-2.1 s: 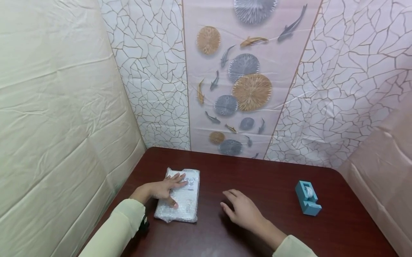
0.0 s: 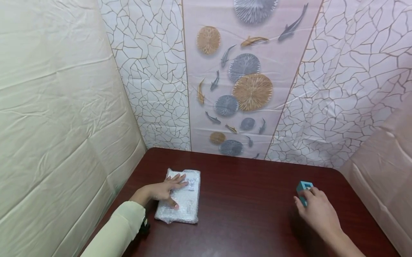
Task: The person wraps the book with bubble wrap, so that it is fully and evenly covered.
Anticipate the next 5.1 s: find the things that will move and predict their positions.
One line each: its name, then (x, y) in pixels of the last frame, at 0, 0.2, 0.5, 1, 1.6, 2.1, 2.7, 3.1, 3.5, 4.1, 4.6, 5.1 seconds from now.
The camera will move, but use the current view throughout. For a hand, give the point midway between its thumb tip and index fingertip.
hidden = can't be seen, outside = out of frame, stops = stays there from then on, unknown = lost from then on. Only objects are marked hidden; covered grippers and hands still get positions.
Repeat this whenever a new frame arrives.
strip of clear tape: hidden hidden hidden hidden hidden hidden hidden (313, 196) (315, 198) (315, 203) (317, 205) (317, 206)
right hand: (300, 197) (303, 197) (312, 198) (317, 203) (320, 204) (318, 202) (317, 202) (318, 198) (320, 199) (320, 206) (322, 211) (319, 211)

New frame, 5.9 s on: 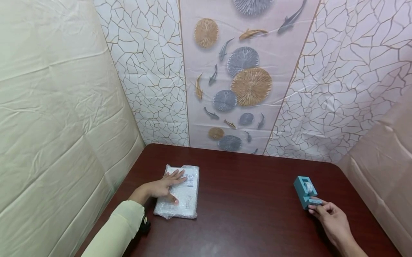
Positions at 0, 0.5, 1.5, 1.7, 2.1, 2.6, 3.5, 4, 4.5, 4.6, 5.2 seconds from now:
strip of clear tape: (315, 201) (314, 201) (311, 200) (307, 198) (293, 192) (280, 189) (249, 186) (224, 184) (201, 186) (197, 187) (185, 189)
right hand: (318, 207) (317, 207) (315, 202) (312, 199) (299, 196) (285, 193) (255, 189) (230, 186) (207, 186) (203, 187) (191, 188)

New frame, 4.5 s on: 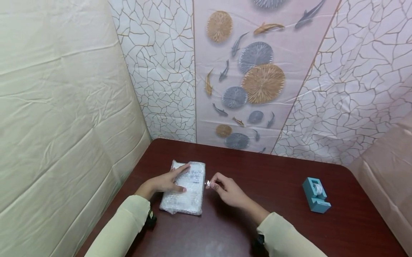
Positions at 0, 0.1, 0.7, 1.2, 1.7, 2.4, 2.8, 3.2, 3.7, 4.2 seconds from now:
strip of clear tape: (208, 184) (204, 185) (192, 186) (187, 185) (184, 181) (181, 181) stops
right hand: (214, 184) (211, 185) (198, 186) (193, 184) (188, 182) stops

